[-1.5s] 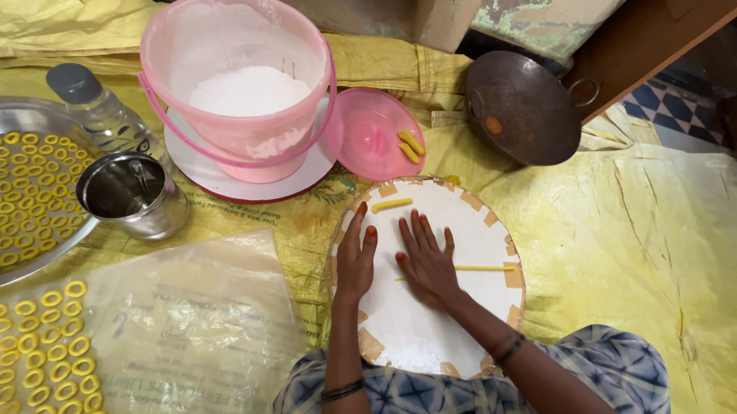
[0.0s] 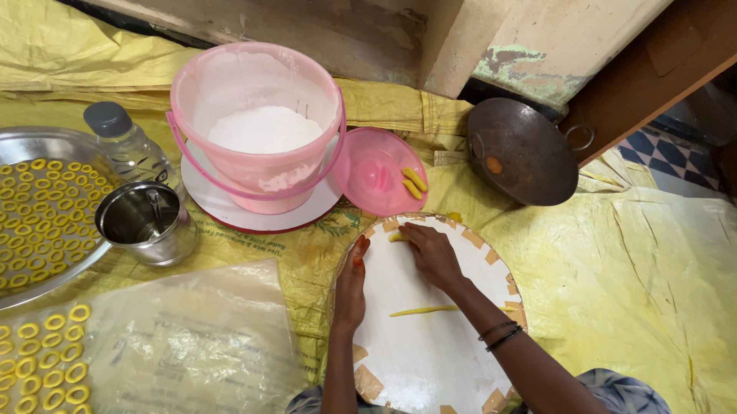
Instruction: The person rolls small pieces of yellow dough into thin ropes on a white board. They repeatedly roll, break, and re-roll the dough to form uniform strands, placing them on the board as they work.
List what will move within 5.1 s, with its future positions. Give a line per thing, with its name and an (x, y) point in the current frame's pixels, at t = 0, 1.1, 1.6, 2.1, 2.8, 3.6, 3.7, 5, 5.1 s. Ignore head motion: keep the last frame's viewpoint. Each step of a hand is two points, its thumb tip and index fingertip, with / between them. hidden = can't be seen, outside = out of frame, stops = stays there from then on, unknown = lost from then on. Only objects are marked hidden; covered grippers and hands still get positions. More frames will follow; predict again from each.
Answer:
long thin yellow dough rope: (440, 308) (434, 302) (437, 300) (439, 294) (420, 296) (435, 306) (435, 294) (430, 290) (428, 278)
short yellow dough piece: (407, 237) (410, 243) (410, 243) (410, 243) (412, 236) (408, 254) (411, 256) (421, 233) (420, 233)
left hand: (357, 257)/(360, 237) (351, 255)/(360, 236) (394, 282)/(389, 258) (395, 298)/(396, 291) (378, 273)/(380, 260) (341, 256)/(343, 235) (341, 257)/(343, 235) (354, 254)/(358, 236) (353, 254)/(358, 236)
right hand: (408, 243)/(401, 229) (400, 297)/(400, 289) (474, 311)/(473, 288) (484, 296)/(481, 285) (425, 242)/(415, 229) (358, 291)/(360, 253) (360, 267)/(362, 232) (395, 266)/(395, 232) (397, 243)/(399, 211)

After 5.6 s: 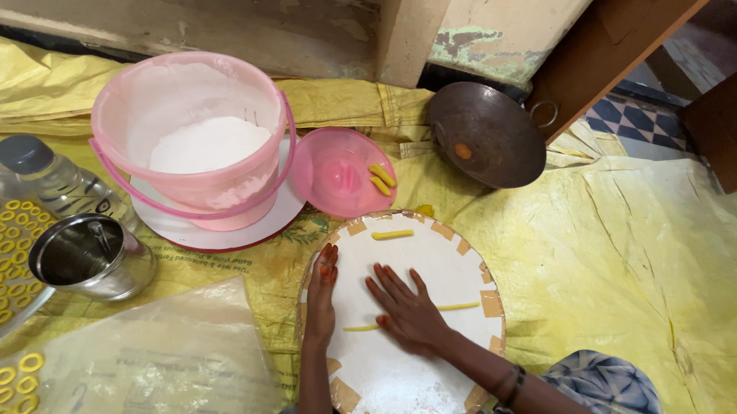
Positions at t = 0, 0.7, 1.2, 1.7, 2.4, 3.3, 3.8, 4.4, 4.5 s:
long thin yellow dough rope: (412, 317) (413, 322) (411, 298) (412, 288) (412, 290) (407, 271) (415, 314) (411, 279) (414, 294)
right hand: (375, 316)/(369, 276) (411, 297)/(408, 261) (422, 256)/(426, 224) (424, 235)/(426, 207) (435, 243)/(437, 214) (430, 221)/(434, 195) (442, 303)/(437, 270) (417, 248)/(419, 219) (421, 275)/(422, 244)

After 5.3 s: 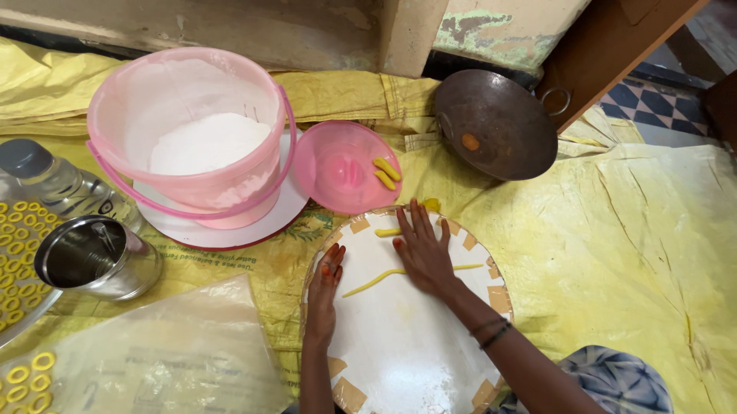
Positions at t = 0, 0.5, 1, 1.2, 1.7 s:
long thin yellow dough rope: (409, 271) (414, 296) (421, 291) stops
left hand: (323, 266)/(336, 247) (331, 266)/(339, 248) (370, 313)/(368, 296) (365, 301)/(369, 297) (366, 286)/(365, 271)
right hand: (397, 241)/(401, 208) (401, 290)/(397, 256) (478, 292)/(473, 273) (483, 282)/(480, 273) (436, 247)/(442, 217)

